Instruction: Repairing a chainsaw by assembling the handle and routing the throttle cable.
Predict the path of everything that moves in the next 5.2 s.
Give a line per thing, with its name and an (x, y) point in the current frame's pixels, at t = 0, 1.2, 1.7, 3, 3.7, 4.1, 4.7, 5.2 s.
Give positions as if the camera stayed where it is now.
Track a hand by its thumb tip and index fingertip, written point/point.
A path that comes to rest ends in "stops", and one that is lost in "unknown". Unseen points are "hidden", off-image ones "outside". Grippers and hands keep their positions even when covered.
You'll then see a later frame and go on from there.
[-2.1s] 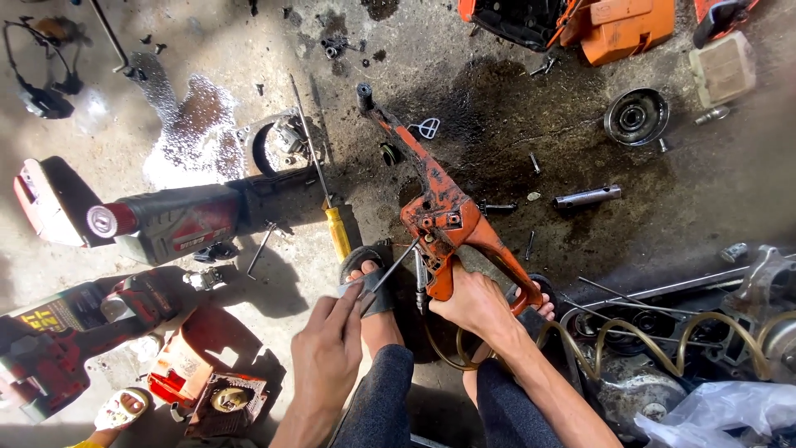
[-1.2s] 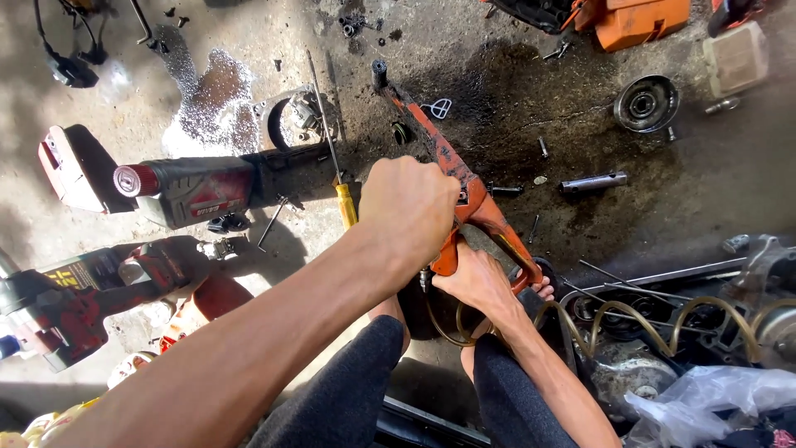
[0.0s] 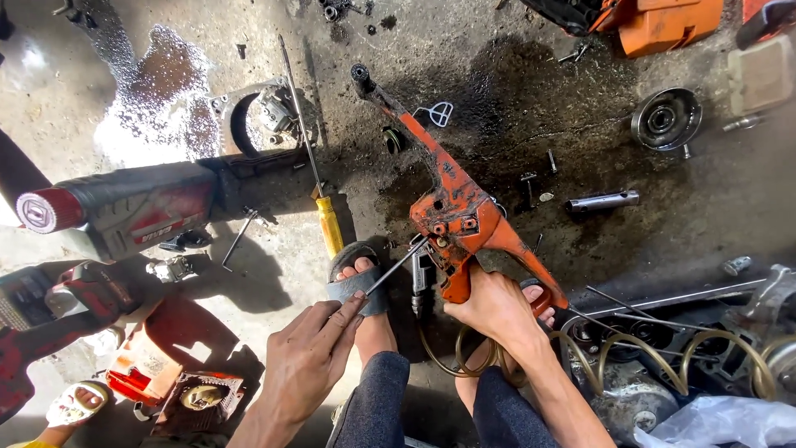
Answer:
short screwdriver with brownish handle: (379, 281) hidden hidden (284, 284) (278, 293) stops
left hand: (358, 317)/(361, 291) (401, 304)/(376, 301) (439, 303)/(425, 317) (311, 308)/(309, 305) (415, 282)/(418, 248) stops

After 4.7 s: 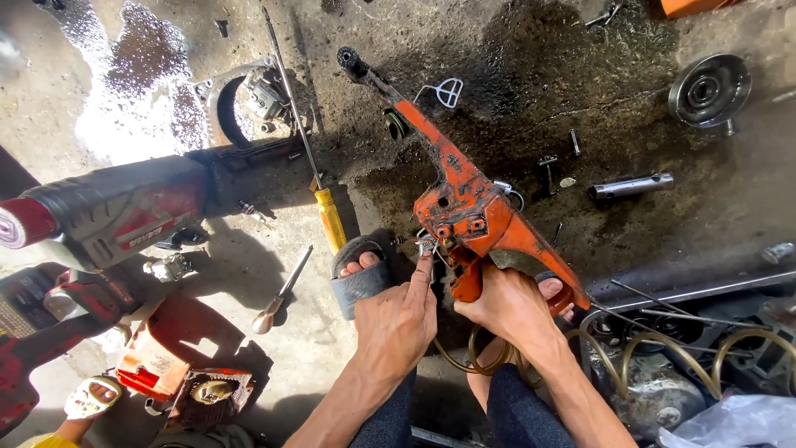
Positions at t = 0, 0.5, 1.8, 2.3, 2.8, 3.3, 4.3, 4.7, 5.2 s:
left hand: (425, 287)/(426, 252) (426, 287)/(425, 251) (426, 253)/(414, 248) (432, 253)/(420, 242) (433, 260)/(424, 243) (413, 266)/(402, 265) (402, 240)/(414, 231) (414, 238)/(422, 239) (420, 254)/(414, 249)
right hand: (466, 301)/(484, 297) (465, 301)/(485, 297) (447, 298)/(475, 283) (447, 296)/(476, 273) (447, 299)/(474, 276) (450, 293)/(477, 285) (453, 296)/(487, 293) (452, 295)/(486, 292) (451, 294)/(479, 288)

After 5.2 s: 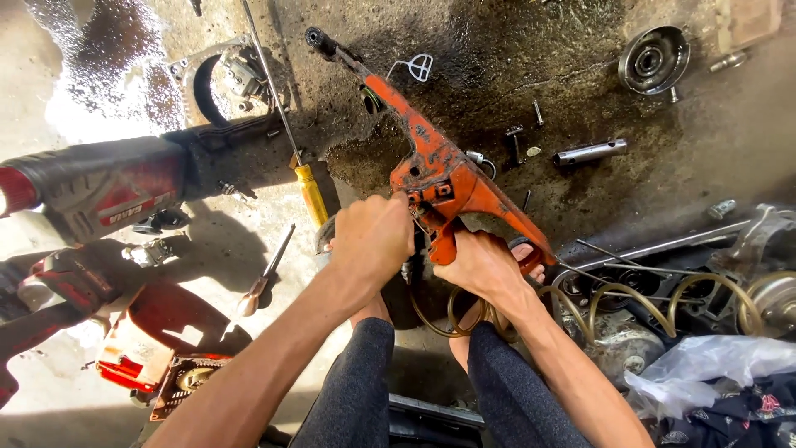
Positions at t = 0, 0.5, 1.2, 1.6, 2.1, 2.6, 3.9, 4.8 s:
left hand: (400, 225)/(394, 222) (402, 220)/(396, 219) (381, 239)/(375, 239) (395, 247)/(399, 229) (401, 245)/(405, 222) stops

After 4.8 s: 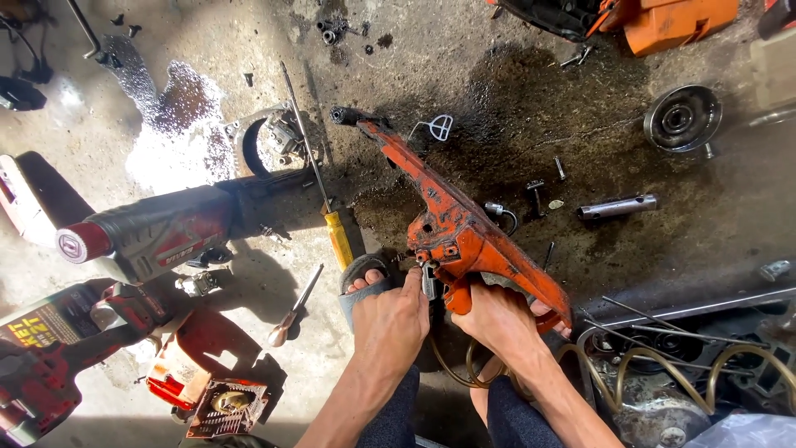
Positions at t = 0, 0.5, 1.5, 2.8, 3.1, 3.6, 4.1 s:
left hand: (422, 291)/(416, 268) (410, 280)/(412, 273) (410, 270)/(403, 278) (413, 268)/(409, 279) (405, 286)/(402, 296) (418, 293)/(412, 303) (419, 278)/(417, 293)
right hand: (462, 305)/(475, 308) (460, 309)/(473, 296) (450, 307)/(476, 302) (447, 310)/(475, 301) (446, 310)/(477, 303) (449, 306)/(477, 302) (458, 302)/(476, 297)

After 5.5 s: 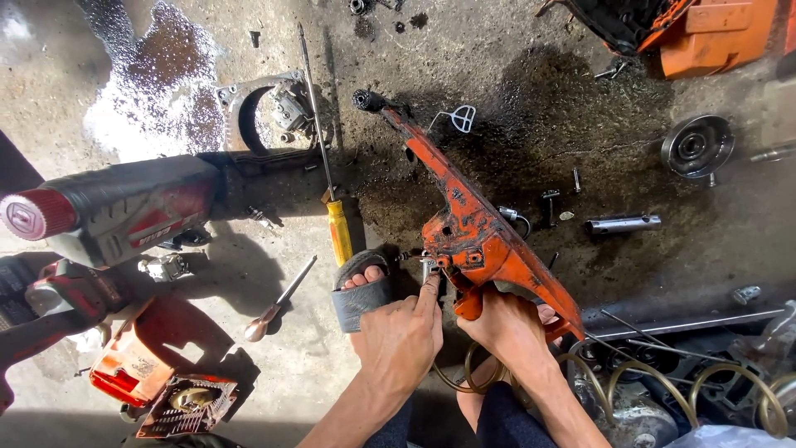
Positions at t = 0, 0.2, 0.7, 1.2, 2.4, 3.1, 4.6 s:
orange chainsaw handle housing: (475, 236) (475, 235) (469, 234) (462, 230) (475, 223) (477, 231) (468, 221)
left hand: (431, 303)/(434, 271) (430, 303)/(432, 272) (428, 294)/(423, 275) (433, 282)/(419, 287) (425, 289)/(420, 286) (422, 289)/(421, 286) (423, 276)/(414, 286)
right hand: (468, 307)/(483, 312) (466, 308)/(481, 308) (466, 312)/(479, 312) (455, 304)/(479, 306) (450, 308)/(478, 308) (448, 307)/(476, 304) (450, 308)/(477, 296)

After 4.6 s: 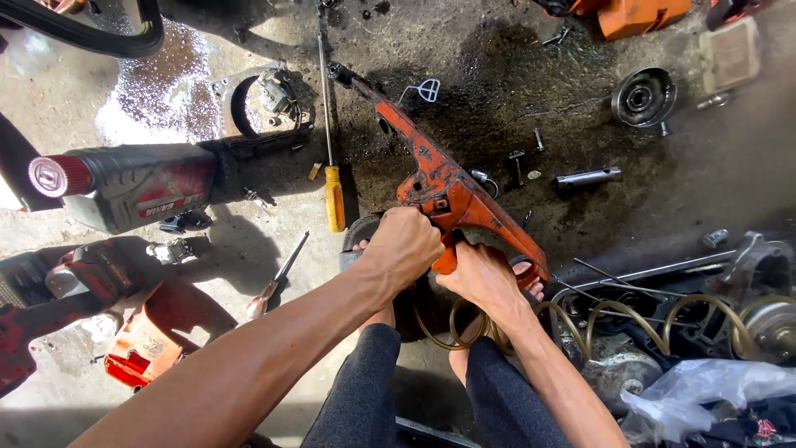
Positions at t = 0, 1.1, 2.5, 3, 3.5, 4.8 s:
orange chainsaw handle housing: (445, 189) (451, 189) (468, 179) (474, 175) (499, 152) (506, 161)
L-shaped metal hex key: hidden hidden (324, 249) (283, 261) stops
left hand: (408, 243)/(401, 253) (416, 236)/(403, 235) (300, 261)/(289, 274) (416, 213)/(416, 185) (459, 200)/(458, 195) (440, 210)/(446, 210)
right hand: (434, 270)/(460, 260) (435, 272)/(459, 261) (455, 271)/(463, 263) (489, 249)/(491, 253) (540, 206)/(540, 238) (514, 206)/(525, 205)

